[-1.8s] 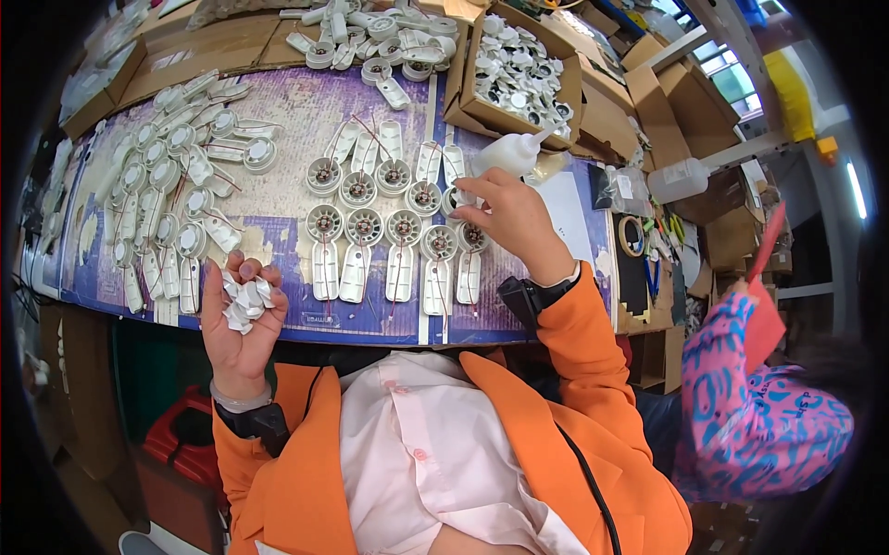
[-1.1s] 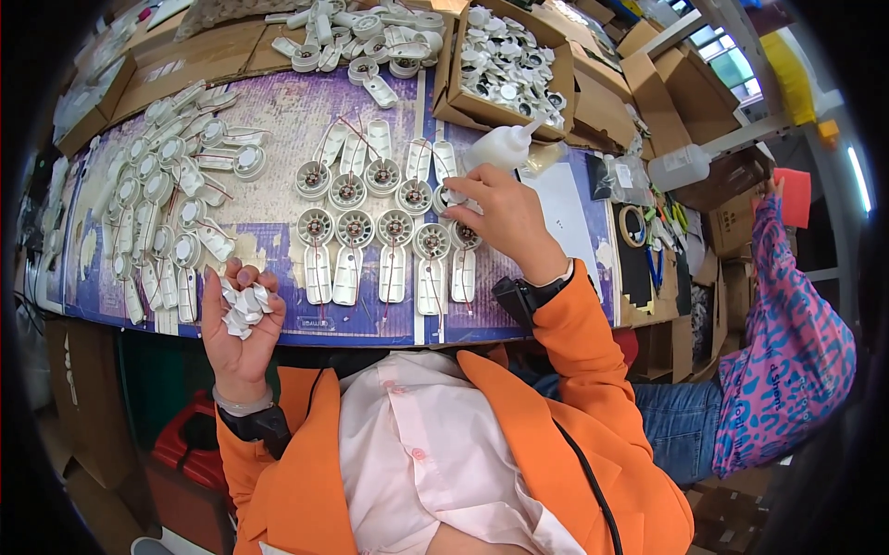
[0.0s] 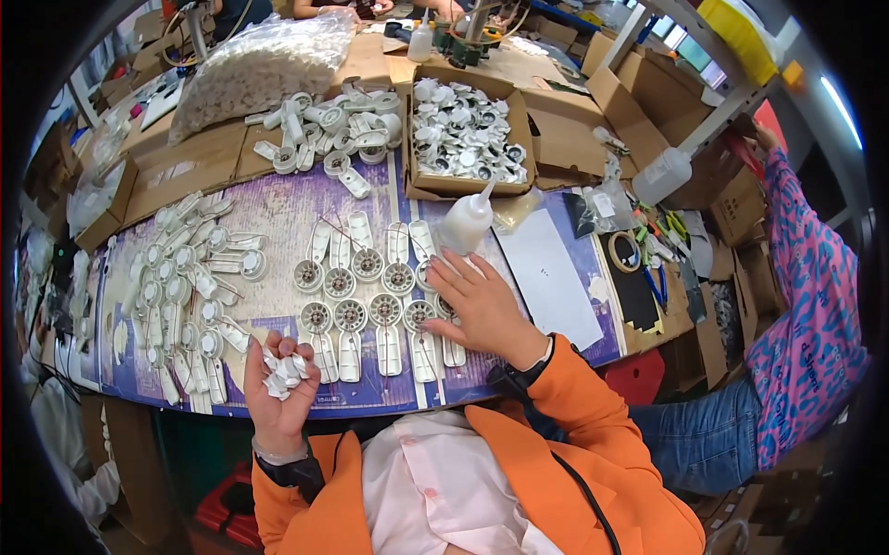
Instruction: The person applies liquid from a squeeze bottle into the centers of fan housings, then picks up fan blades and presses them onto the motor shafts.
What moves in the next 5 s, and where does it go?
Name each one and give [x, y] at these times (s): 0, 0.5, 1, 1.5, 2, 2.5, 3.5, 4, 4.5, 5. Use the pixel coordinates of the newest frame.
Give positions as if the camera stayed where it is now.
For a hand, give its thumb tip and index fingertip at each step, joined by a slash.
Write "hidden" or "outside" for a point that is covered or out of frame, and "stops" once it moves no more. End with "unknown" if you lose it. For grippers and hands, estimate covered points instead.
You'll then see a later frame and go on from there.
bunch of white fan blades: [285, 375] [288, 373] [291, 375] [293, 376] [284, 392] [271, 384] [288, 375] [363, 342] [401, 323] [399, 329]
white fan blade: hidden hidden hidden hidden hidden hidden hidden hidden [394, 300] [401, 283]
left hand: [253, 340]/[273, 339] [257, 339]/[276, 339] [261, 345]/[278, 343] [264, 349]/[282, 345] [250, 365]/[270, 356] [240, 355]/[259, 351] [252, 340]/[278, 342] [326, 297]/[365, 303] [372, 277]/[410, 283] [368, 278]/[404, 283]
right hand: [431, 321]/[435, 271] [431, 313]/[431, 269] [438, 312]/[435, 267] [442, 303]/[435, 265] [441, 314]/[435, 270] [460, 288]/[444, 260] [466, 253]/[455, 248] [403, 303]/[386, 284] [406, 302]/[381, 281] [415, 271]/[390, 263]

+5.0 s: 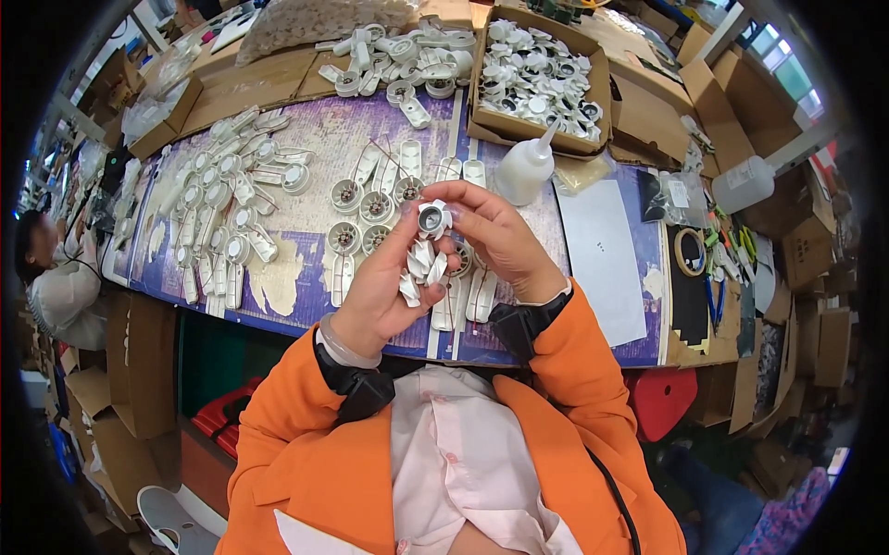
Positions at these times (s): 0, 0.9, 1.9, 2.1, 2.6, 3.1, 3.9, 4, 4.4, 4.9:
bunch of white fan blades: [422, 269] [427, 260] [409, 265] [405, 266] [306, 292] [303, 300] [301, 302] [301, 302] [308, 301] [336, 292]
white fan blade: [433, 219] [445, 193] [453, 189] [456, 190] [458, 183] [442, 207] stops
right hand: [451, 209]/[427, 197] [463, 196]/[438, 179] [482, 185]/[444, 166] [485, 183]/[451, 163] [467, 195]/[463, 168] [450, 222]/[440, 196] [451, 229]/[444, 195] [451, 232]/[443, 191] [443, 262]/[439, 213] [459, 230]/[449, 194]

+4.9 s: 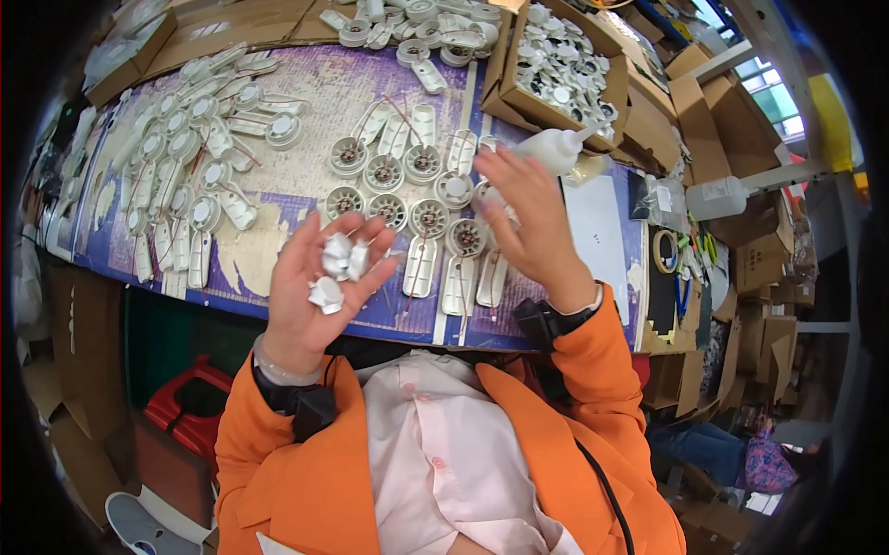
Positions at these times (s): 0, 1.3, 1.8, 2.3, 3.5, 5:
bunch of white fan blades: [339, 271] [379, 268] [367, 268] [354, 267] [311, 234] [284, 262]
white fan blade: hidden [472, 199] [488, 179] [563, 223] [606, 264] [513, 228]
white fan blade: [326, 294] [368, 290] [357, 292] [346, 288] [305, 259] [281, 287]
left hand: [312, 214]/[355, 216] [379, 223]/[415, 211] [361, 223]/[392, 216] [349, 220]/[375, 215] [304, 185]/[335, 179] [273, 217]/[297, 212]
right hand: [481, 210]/[477, 170] [494, 206]/[463, 173] [516, 177]/[481, 163] [586, 230]/[560, 201] [619, 274]/[607, 255] [520, 244]/[526, 216]

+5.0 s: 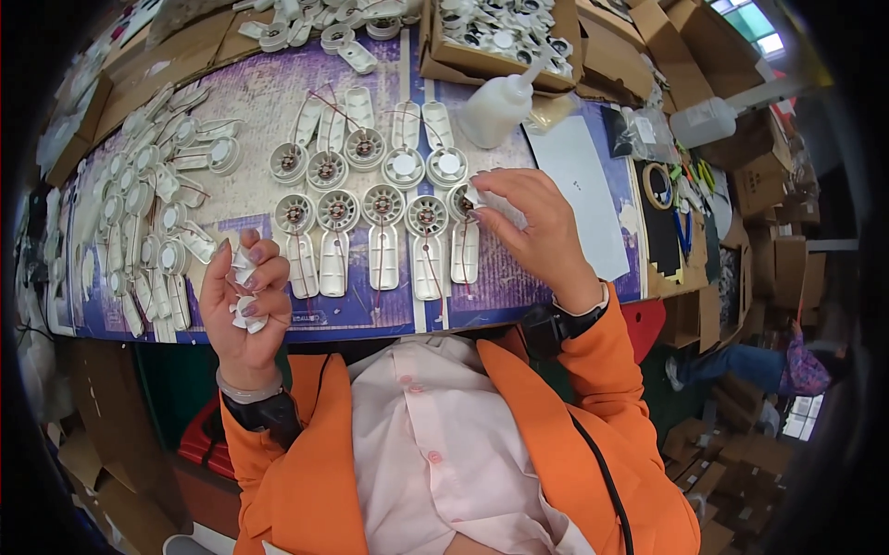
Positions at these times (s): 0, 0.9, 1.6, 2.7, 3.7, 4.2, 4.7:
bunch of white fan blades: [246, 289] [233, 307] [246, 298] [336, 278] [331, 265] [255, 250] [223, 255]
white fan blade: [474, 196] [366, 145] hidden [359, 149] stops
white fan blade: hidden hidden hidden [346, 248] [348, 223] [394, 155] [386, 140]
white fan blade: hidden hidden hidden hidden [341, 239] [258, 220] [222, 228]
white fan blade: [249, 314] [237, 330] [249, 322] [324, 305] [320, 290] [251, 279] [224, 281]
left hand: [225, 248]/[245, 237] [214, 272]/[228, 260] [228, 261]/[243, 249] [315, 236]/[347, 216] [321, 221]/[352, 199] [235, 219]/[267, 187] [197, 226]/[221, 195]
right hand: [486, 211]/[484, 181] [383, 156]/[369, 135] [378, 198]/[366, 152] [362, 279]/[317, 225] [376, 236]/[335, 204] [421, 146]/[378, 130] [407, 134]/[378, 116]

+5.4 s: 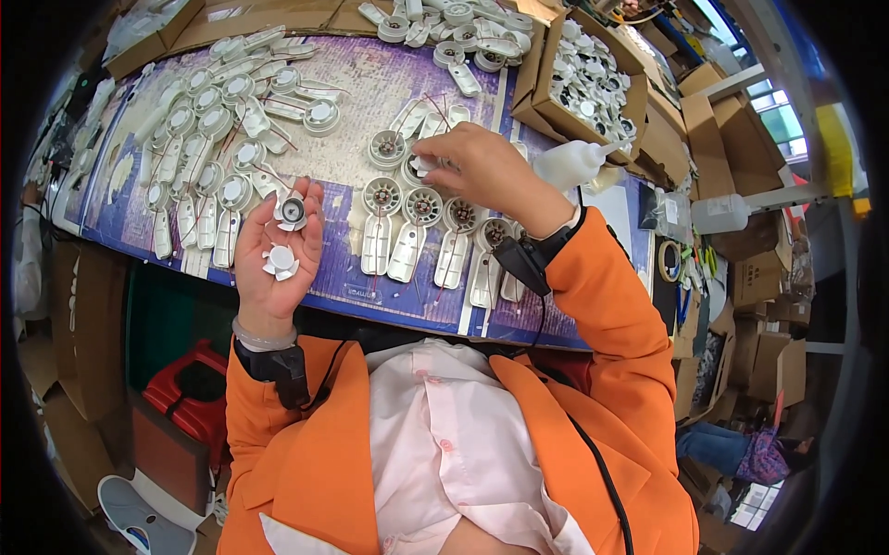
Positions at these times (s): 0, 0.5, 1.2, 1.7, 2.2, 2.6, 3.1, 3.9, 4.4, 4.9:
bunch of white fan blades: [286, 237] [293, 237] [303, 236] [352, 235] hidden hidden hidden hidden hidden hidden
white fan blade: [292, 211] [300, 211] [311, 211] [363, 211] [385, 212] [399, 189] [402, 129] [391, 143] hidden hidden
white fan blade: [281, 262] [287, 261] [297, 260] [340, 260] [360, 265] [365, 269] [314, 246] [321, 224] stops
right hand: [433, 176]/[421, 151] [430, 172]/[422, 152] [426, 209]/[421, 170] [408, 219]/[399, 179] [400, 233]/[394, 183] [402, 225]/[390, 184] [404, 150]/[407, 118] [396, 158]/[394, 128] [387, 194]/[386, 136] [391, 187]/[387, 138]

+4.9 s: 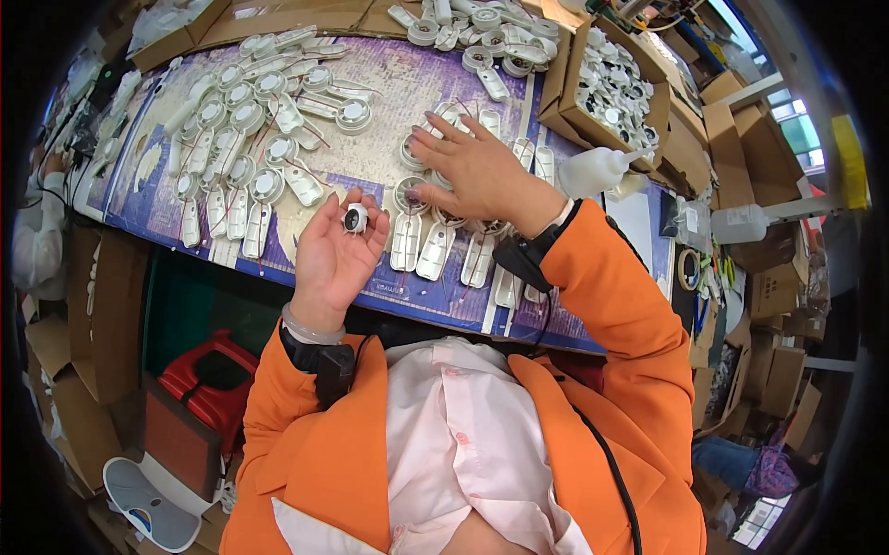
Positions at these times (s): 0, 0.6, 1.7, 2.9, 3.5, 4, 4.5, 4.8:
white fan blade: [354, 218] [406, 218] [404, 203] [414, 194] [408, 198] [412, 198] [418, 198] [422, 198]
left hand: [334, 198]/[355, 195] [377, 193]/[423, 186] [401, 180]/[433, 172] [339, 207]/[355, 195] [333, 210]/[351, 196] [331, 211]/[350, 197] [335, 211]/[350, 195] [360, 207]/[357, 180]
right hand: [421, 187]/[417, 139] [421, 233]/[415, 185] [409, 220]/[414, 181] [423, 202]/[408, 177] [420, 206]/[407, 184] [424, 238]/[409, 182] [418, 248]/[409, 191] [431, 229]/[425, 171]

